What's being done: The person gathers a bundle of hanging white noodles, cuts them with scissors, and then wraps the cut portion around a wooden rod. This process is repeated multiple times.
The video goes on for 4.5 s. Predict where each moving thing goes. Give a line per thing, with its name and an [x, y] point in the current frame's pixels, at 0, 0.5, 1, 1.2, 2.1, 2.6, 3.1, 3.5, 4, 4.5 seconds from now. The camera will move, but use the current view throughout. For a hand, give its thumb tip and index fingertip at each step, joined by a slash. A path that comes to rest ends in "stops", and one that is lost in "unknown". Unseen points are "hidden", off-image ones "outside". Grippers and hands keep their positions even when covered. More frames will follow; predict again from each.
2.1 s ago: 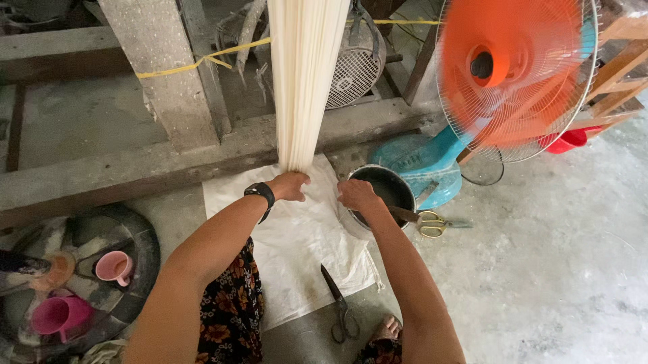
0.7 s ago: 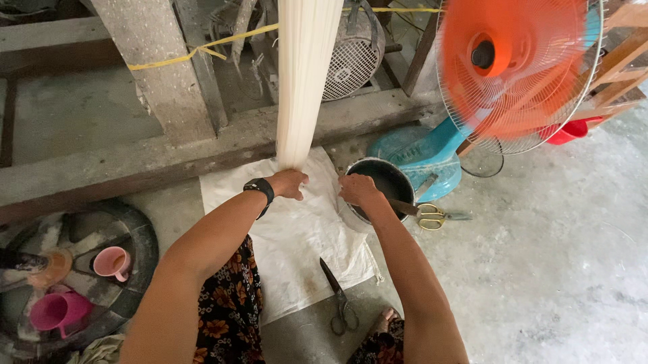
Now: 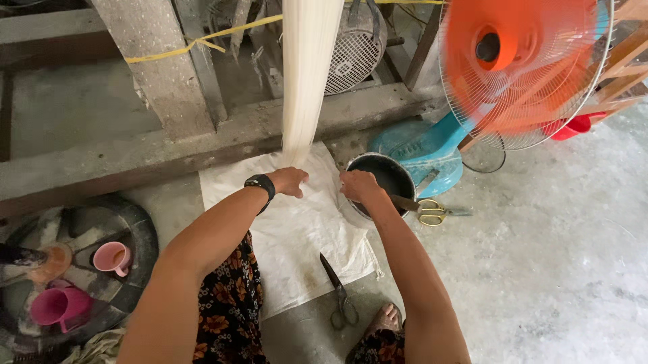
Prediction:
bundle of white noodles: [307, 81] [306, 87] [301, 91] [304, 92] [302, 98] [305, 98] [307, 106] [305, 112] [326, 115] [341, 123]
left hand: [302, 198]/[306, 179] [302, 198]/[307, 181] [303, 201]/[307, 184] [303, 201]/[307, 185] [302, 203]/[308, 187] [302, 204]/[308, 187] [275, 178]/[271, 180] [269, 75]/[291, 78] [290, 83]/[344, 115] [356, 132]/[366, 116]
right hand: [340, 188]/[346, 181] [341, 190]/[347, 182] [342, 190]/[346, 184] [343, 190]/[348, 185] [343, 194]/[347, 188] [343, 196]/[346, 188] [344, 194]/[347, 188] [352, 204]/[356, 199] [363, 302]/[364, 294] [348, 318]/[356, 310]

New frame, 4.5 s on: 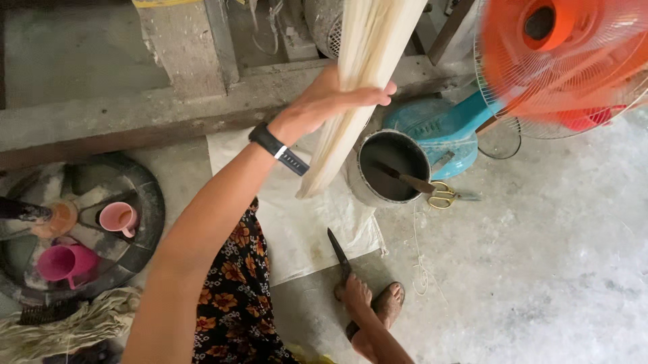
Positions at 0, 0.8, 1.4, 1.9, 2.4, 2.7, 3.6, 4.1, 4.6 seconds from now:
black scissors: [344, 265] [402, 201] [400, 184] stops
bundle of white noodles: [358, 89] [354, 58] [363, 62] [356, 71] [349, 73] [354, 81] [352, 89] stops
left hand: [383, 98]/[391, 82] [374, 67]/[365, 69] [395, 60]/[388, 64] [392, 57]/[389, 66] [393, 53]/[386, 59] [395, 53]/[388, 63] [396, 57]/[386, 68] [392, 59]/[384, 70] [396, 59]/[381, 75]
right hand: [342, 285]/[351, 278] [408, 213]/[414, 210] [404, 195]/[406, 186] [409, 197]/[410, 189] [404, 205]/[401, 181] stops

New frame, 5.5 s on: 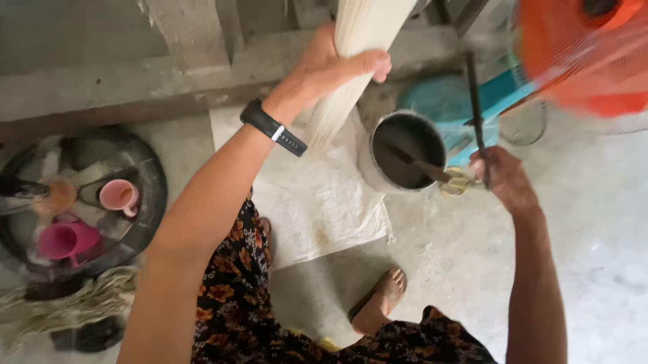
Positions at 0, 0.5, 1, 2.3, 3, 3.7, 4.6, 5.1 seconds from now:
black scissors: [478, 121] [446, 99] [398, 76] [409, 120] [324, 259] stops
bundle of white noodles: [352, 73] [383, 29] [388, 33] [347, 120] [389, 156] [528, 311] hidden outside
left hand: [387, 61]/[376, 78] [373, 80]/[374, 66] [373, 89]/[367, 78] [370, 128]/[366, 119] [437, 178]/[434, 170] [551, 244]/[579, 214] [408, 211]/[428, 203] unknown
right hand: [482, 165]/[473, 162] [444, 166]/[473, 104] [393, 129]/[441, 65] [415, 167]/[436, 167] [366, 216]/[391, 188] [599, 305]/[597, 300] unknown

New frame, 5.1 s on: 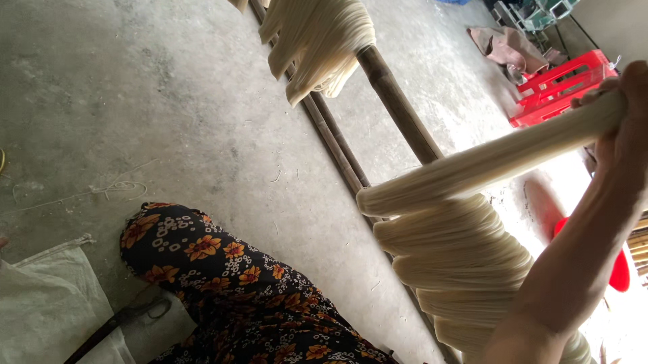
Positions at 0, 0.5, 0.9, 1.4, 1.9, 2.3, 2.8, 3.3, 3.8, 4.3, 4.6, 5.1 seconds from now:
bundle of white noodles: [506, 157] [415, 189] hidden hidden hidden hidden hidden hidden hidden hidden hidden hidden
right hand: [618, 69]/[610, 87] [462, 122]/[473, 130] [142, 24]/outside outside unknown

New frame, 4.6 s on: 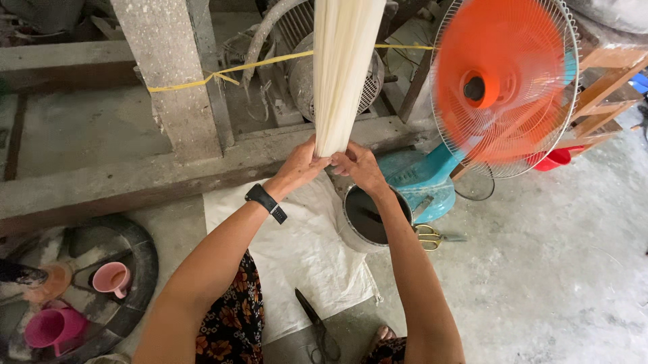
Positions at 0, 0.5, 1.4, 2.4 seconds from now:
bundle of white noodles: [342, 76] [340, 79] [339, 84] [336, 88]
left hand: [332, 156]/[328, 136] [330, 159]/[325, 140] [328, 164]/[324, 154] [326, 167]/[323, 160]
right hand: [332, 155]/[332, 148] [331, 156]/[332, 153] [330, 159]/[333, 162] [329, 168]/[336, 169]

